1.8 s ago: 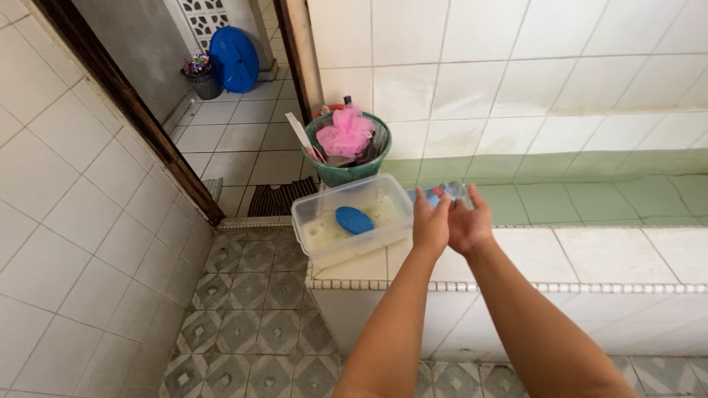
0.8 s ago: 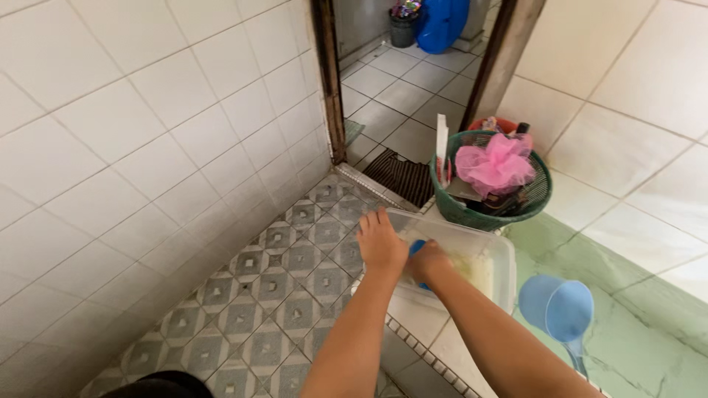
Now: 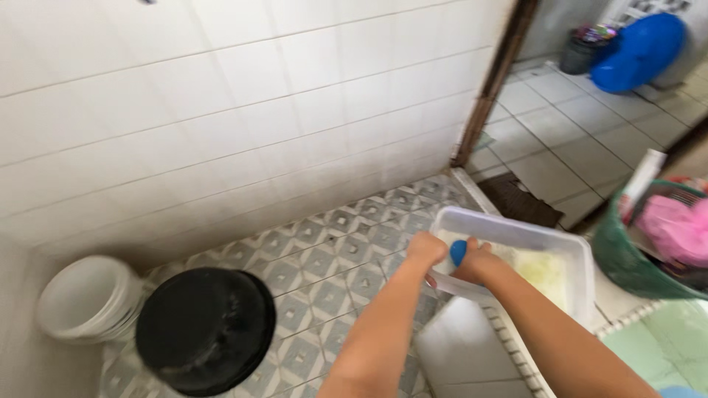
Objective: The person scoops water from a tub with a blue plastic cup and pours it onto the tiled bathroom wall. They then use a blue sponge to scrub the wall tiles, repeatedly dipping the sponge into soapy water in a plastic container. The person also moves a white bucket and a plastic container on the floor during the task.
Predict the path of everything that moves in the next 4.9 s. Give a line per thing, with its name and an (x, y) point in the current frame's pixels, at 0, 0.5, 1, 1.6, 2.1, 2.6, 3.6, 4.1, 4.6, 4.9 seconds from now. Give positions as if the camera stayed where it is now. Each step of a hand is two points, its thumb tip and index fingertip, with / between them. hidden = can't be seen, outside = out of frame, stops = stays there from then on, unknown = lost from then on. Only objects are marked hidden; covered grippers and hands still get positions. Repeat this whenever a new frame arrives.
clear plastic container: (512, 269) (347, 209) (132, 194) (101, 203) (149, 253) (172, 275) (197, 277) (157, 265) stops
white paint bucket: (91, 301) (91, 301) (91, 301) (91, 301) (91, 301) (91, 301) (91, 301) (91, 301) (73, 303) (73, 307)
left hand: (438, 247)/(436, 250) (265, 222)/(271, 235) (12, 258)/(31, 269) (37, 253)/(39, 262) (118, 293)/(120, 294) (148, 303)/(146, 307) (170, 302)/(153, 287) (130, 322)/(115, 310) (151, 331)/(150, 325) (152, 340)/(150, 330)
right hand: (448, 282)/(473, 238) (332, 235)/(341, 200) (159, 196)/(172, 143) (128, 197)/(128, 151) (172, 250)/(164, 219) (202, 277)/(196, 253) (218, 290)/(215, 264) (140, 298)/(124, 289) (159, 305)/(158, 304) (165, 306)/(165, 305)

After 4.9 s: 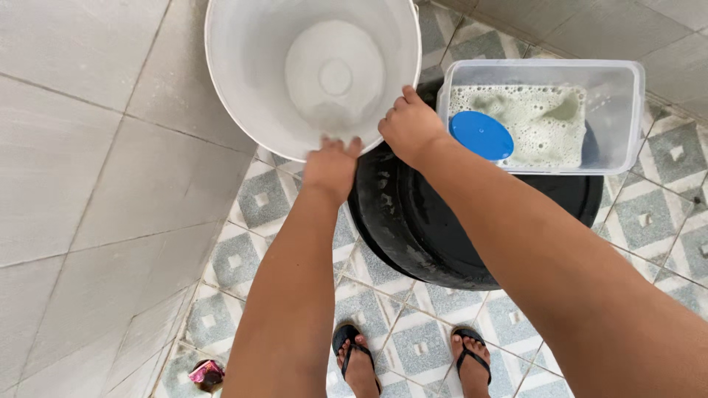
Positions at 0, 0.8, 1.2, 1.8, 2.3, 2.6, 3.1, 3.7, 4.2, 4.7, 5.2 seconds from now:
white paint bucket: (314, 69) (312, 9) (215, 18) hidden hidden hidden hidden hidden hidden hidden outside
left hand: (342, 163)/(350, 141) (301, 130)/(305, 132) (256, 195)/(260, 193) outside unknown
right hand: (398, 134)/(397, 128) (430, 81)/(420, 74) (396, 108)/(383, 102) unknown

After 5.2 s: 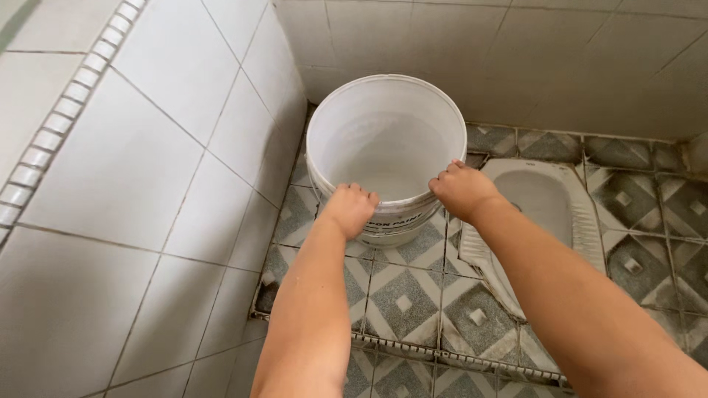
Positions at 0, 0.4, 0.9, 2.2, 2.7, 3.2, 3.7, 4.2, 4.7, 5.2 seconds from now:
white paint bucket: (386, 157) (332, 162) (334, 285) hidden hidden hidden hidden hidden hidden hidden
left hand: (355, 213)/(364, 200) (336, 224)/(327, 177) (270, 160)/(198, 66) unknown
right hand: (451, 188)/(444, 187) (402, 175)/(389, 160) (302, 98)/(254, 50) unknown

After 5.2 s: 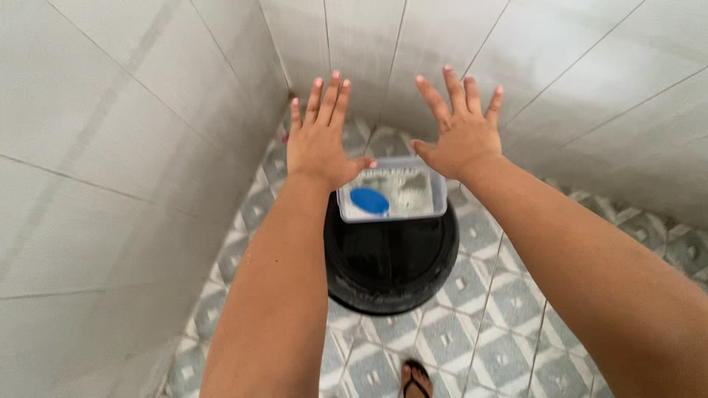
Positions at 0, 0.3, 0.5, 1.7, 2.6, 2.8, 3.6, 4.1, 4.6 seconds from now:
blue oval scrub brush: (370, 200) (370, 200) (370, 200) (417, 176) (390, 179) (405, 176) (384, 199) (410, 168) outside
left hand: (375, 169)/(346, 81) (384, 213)/(362, 149) (382, 214)/(361, 160) (379, 212)/(368, 168) (383, 211)/(368, 169) (380, 214)/(367, 170) (378, 219)/(367, 174) (364, 192)/(353, 140) outside
right hand: (415, 147)/(421, 78) (393, 199)/(394, 149) (386, 212)/(384, 174) (413, 187)/(443, 182) (387, 202)/(401, 179) (402, 195)/(423, 176) (370, 200)/(376, 194) (390, 167)/(397, 170) outside

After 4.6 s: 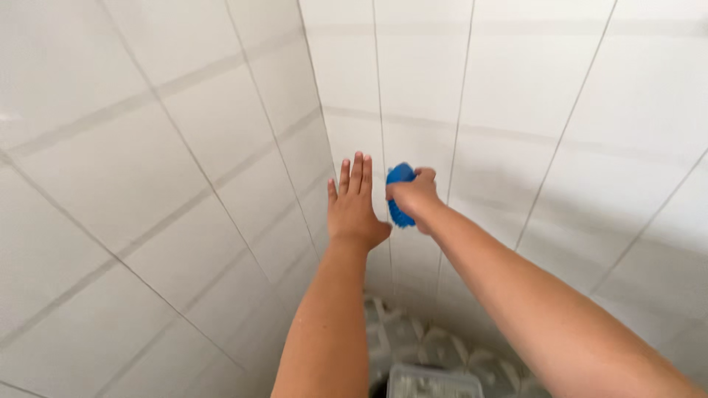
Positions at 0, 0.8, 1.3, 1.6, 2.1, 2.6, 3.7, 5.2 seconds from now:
blue oval scrub brush: (400, 195) outside outside outside outside outside outside outside
left hand: (382, 228)/(365, 156) outside outside outside outside outside outside outside
right hand: (388, 195)/(421, 174) outside outside outside outside outside outside outside

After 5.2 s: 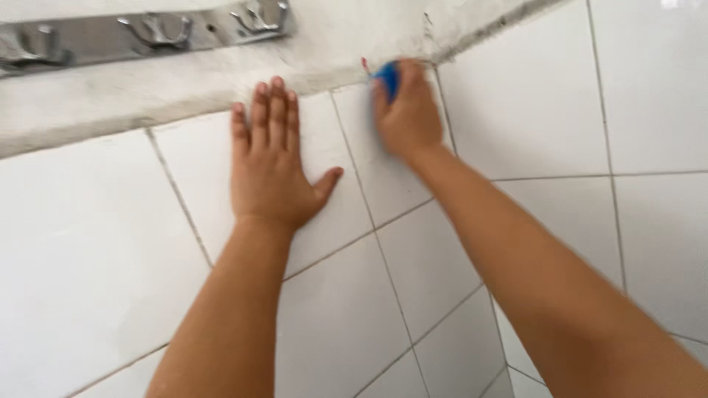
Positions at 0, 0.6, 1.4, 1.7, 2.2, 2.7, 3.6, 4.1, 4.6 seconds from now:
blue oval scrub brush: (387, 84) (426, 81) (377, 193) (340, 188) (268, 305) (196, 198) (275, 112) (135, 98) (56, 119)
left hand: (337, 167)/(290, 92) (342, 171)/(294, 94) (326, 156)/(292, 87) (296, 148)/(295, 90) (180, 227)/(161, 171) (107, 275)/(71, 215) (72, 308)/outside outside outside
right hand: (370, 82)/(393, 61) (417, 88)/(437, 67) (380, 206)/(377, 178) (341, 181)/(356, 145) (268, 278)/(276, 256) (203, 204)/(230, 168) (240, 124)/(275, 102) (82, 115)/(135, 69) (22, 134)/(80, 91)

